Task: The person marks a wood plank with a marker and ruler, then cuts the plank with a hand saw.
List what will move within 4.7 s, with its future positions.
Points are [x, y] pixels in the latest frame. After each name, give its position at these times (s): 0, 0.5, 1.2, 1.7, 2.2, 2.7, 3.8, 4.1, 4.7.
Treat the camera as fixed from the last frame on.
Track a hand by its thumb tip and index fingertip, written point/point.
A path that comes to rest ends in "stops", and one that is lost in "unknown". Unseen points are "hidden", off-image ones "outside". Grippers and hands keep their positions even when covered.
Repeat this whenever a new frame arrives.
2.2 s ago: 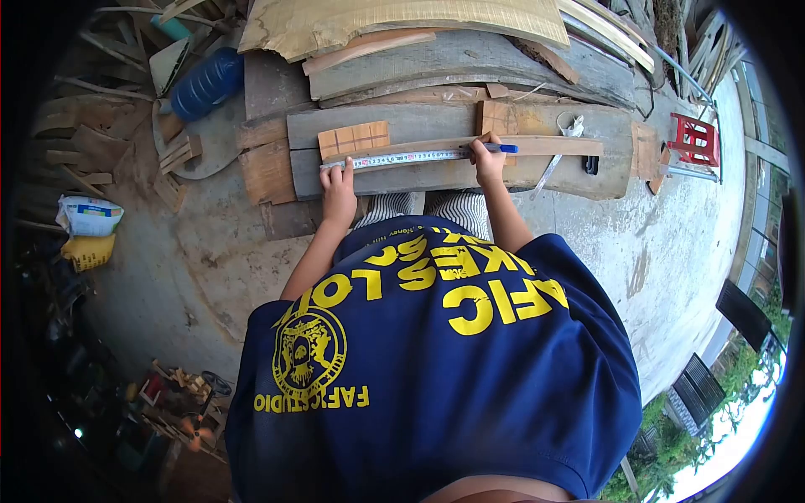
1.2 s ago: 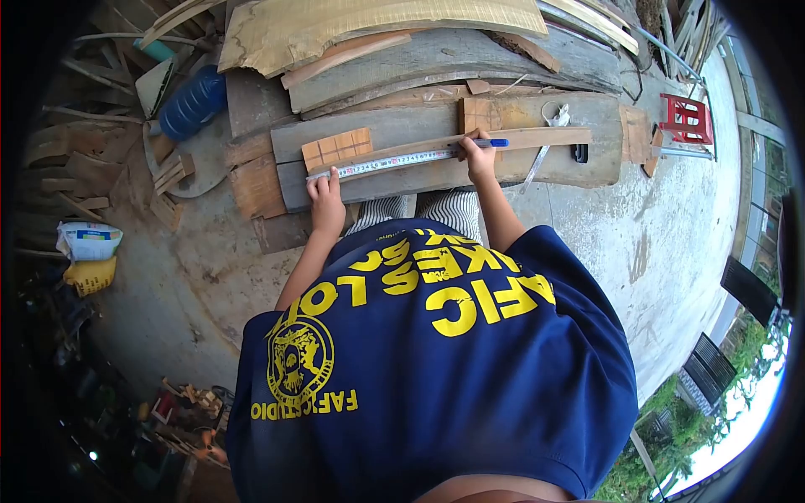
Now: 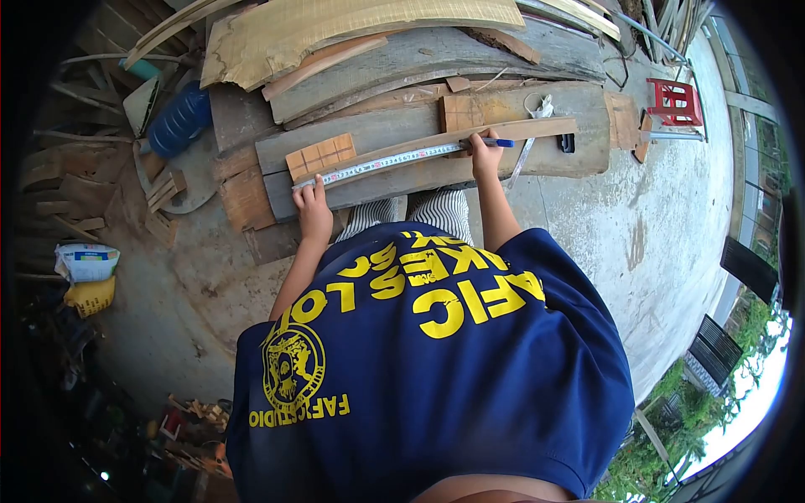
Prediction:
white measuring ruler: [379, 163] [378, 163] [381, 160] [382, 160] [379, 99] [371, 102] stops
blue marker: [492, 142] [492, 141] [482, 153] [454, 150] [458, 91] [467, 112] [498, 197] [495, 148] [503, 81]
left hand: [319, 201]/[319, 177] [320, 201]/[319, 177] [308, 195]/[303, 176] [307, 186]/[293, 191] [299, 207]/[294, 205] [325, 197]/[317, 193] [460, 209]/[482, 203] [424, 162]/[416, 142] [371, 178]/[372, 150]
right hand: [471, 134]/[477, 140] [472, 134]/[477, 139] [478, 146]/[479, 133] [457, 153]/[453, 138] [461, 93]/[459, 81] [449, 104]/[447, 94] [473, 224]/[462, 228] [495, 135]/[480, 143] [500, 104]/[494, 99]

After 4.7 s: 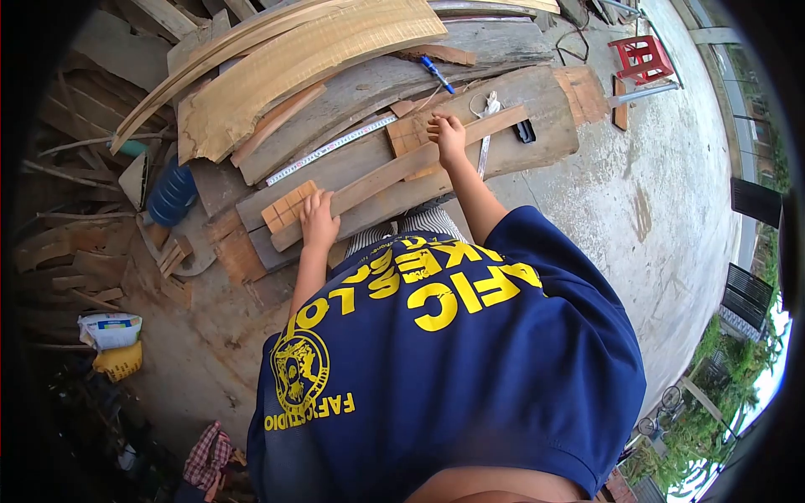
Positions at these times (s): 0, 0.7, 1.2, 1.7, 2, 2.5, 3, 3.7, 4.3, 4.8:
long narrow wood plank: [395, 171] [345, 191] [331, 205] [323, 245] [323, 245] [347, 196] [348, 190] [352, 187] [352, 185] [358, 183]
saw blade with cloth-wrapped handle: [485, 138] [486, 143] [564, 173] [500, 169] [456, 161] [465, 146] [489, 161] [477, 147] [482, 153] [501, 155]
left hand: [336, 218]/[330, 193] [269, 249]/[260, 226] [383, 210]/[370, 179] [500, 200]/[487, 186] [477, 185]/[478, 184] [421, 158]/[410, 154] [380, 175]/[360, 157] [379, 180]/[367, 164] [380, 180]/[366, 163] [379, 180]/[367, 172]
right hand: [437, 117]/[432, 113] [474, 181]/[478, 186] [615, 158]/[611, 160] [510, 143]/[506, 155] [487, 160]/[476, 138] [487, 197]/[488, 190] [513, 200]/[516, 198] [494, 181]/[499, 181] [500, 187]/[506, 189] [515, 196]/[521, 193]

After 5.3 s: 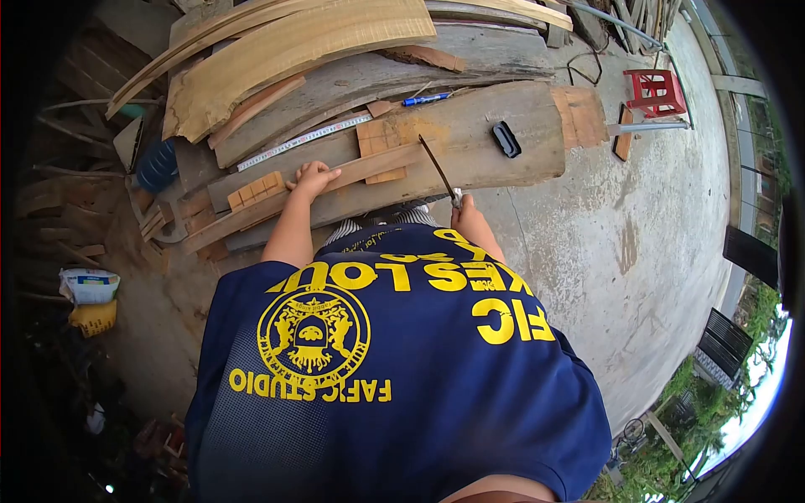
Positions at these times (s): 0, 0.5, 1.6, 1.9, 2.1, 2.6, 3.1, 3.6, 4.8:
long narrow wood plank: [304, 187] [299, 178] [343, 173] [346, 188] [349, 186] [435, 265] [435, 265] [331, 187] [309, 192]
saw blade with cloth-wrapped handle: [440, 171] [438, 163] [439, 166] [442, 171] [444, 171] [393, 104] [229, 161] [455, 169] [431, 163]
left hand: [340, 179]/[325, 170] [342, 182]/[328, 167] [339, 183]/[331, 171] [344, 174]/[335, 167] [340, 160]/[334, 163] [403, 161]/[404, 164] [463, 225]/[459, 257] [346, 190]/[325, 168] [334, 196]/[331, 168]
right hand: [456, 210]/[463, 205] [452, 204]/[461, 200] [448, 215]/[455, 205] [449, 210]/[456, 207] [453, 210]/[457, 208] [415, 191]/[417, 182] [300, 237]/[293, 218] [461, 205]/[469, 206] [440, 200]/[449, 201]

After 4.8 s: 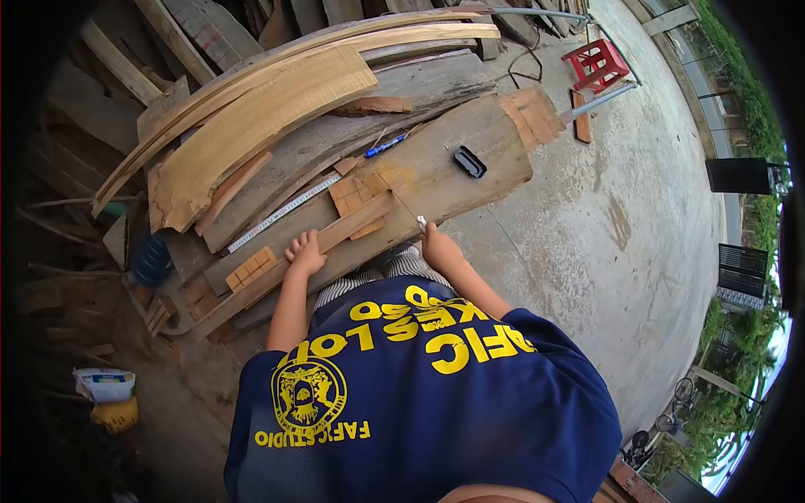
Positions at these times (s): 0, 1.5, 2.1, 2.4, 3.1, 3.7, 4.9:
saw blade with cloth-wrapped handle: [405, 204] [410, 206] [405, 197] [409, 206] [405, 201] [394, 195] [393, 189]
right hand: [422, 236]/[431, 234] [422, 232]/[430, 230] [422, 227]/[430, 225] [430, 234]/[437, 231] [427, 231]/[434, 229] [415, 221]/[424, 220] [414, 222]/[423, 219]

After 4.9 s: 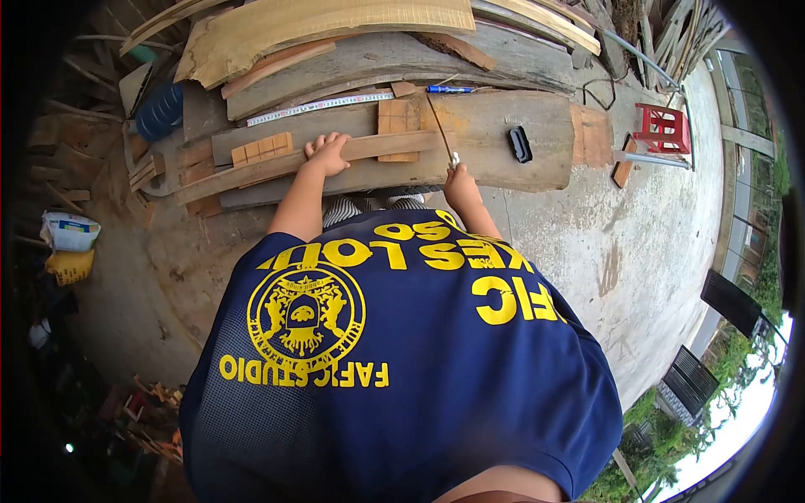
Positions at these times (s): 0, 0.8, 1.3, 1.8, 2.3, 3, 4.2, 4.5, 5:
long narrow wood plank: [309, 156] [312, 155] [288, 155] [264, 180] [260, 180] [257, 181] [266, 184] [266, 189] [264, 196]
saw blade with cloth-wrapped handle: [443, 132] [451, 147] [425, 138] [395, 146] [397, 152] [387, 152] [352, 157] [364, 150] [367, 152]
left hand: [348, 167]/[349, 140] [348, 168]/[348, 141] [311, 161]/[312, 135] [287, 180]/[288, 155] [293, 180]/[287, 153] [273, 161]/[262, 142] [225, 187]/[224, 197] [215, 188]/[213, 192] [298, 161]/[280, 140]
right hand: [449, 172]/[457, 173] [454, 184]/[460, 187] [438, 181]/[445, 182] [414, 182]/[422, 181] [410, 184]/[418, 183] [389, 187]/[400, 185] [369, 195]/[377, 195] [376, 192]/[384, 191] [378, 193]/[386, 191]

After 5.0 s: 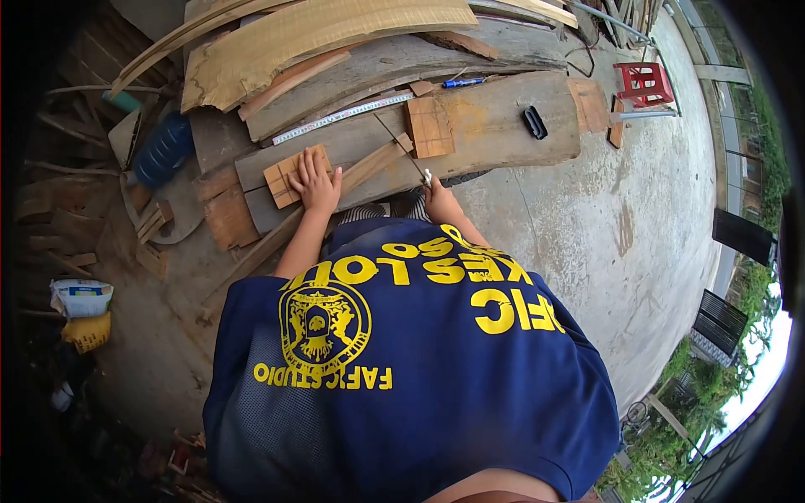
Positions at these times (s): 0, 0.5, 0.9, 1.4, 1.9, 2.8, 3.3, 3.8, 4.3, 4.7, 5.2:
long narrow wood plank: [308, 211] [304, 219] [305, 226] [288, 195] [288, 182] stops
saw blade with cloth-wrapped handle: [406, 151] [407, 154] [406, 152] [415, 135] [424, 137] [431, 143] [422, 124] [426, 133] [431, 136] [426, 132] [434, 132]
left hand: [338, 170]/[315, 152] [337, 212]/[326, 191] [299, 226]/[290, 227] [275, 185]/[272, 192] [280, 170]/[275, 170] [347, 143]/[342, 149] stops
right hand: [425, 188]/[431, 185] [427, 189]/[429, 181] [424, 186]/[427, 178] [429, 172]/[436, 171] [432, 166]/[438, 166] [439, 174]/[450, 169] [439, 152]/[447, 154] [438, 164]/[446, 163] [449, 173]/[457, 171] [444, 163]/[451, 166] [457, 164]/[465, 165]

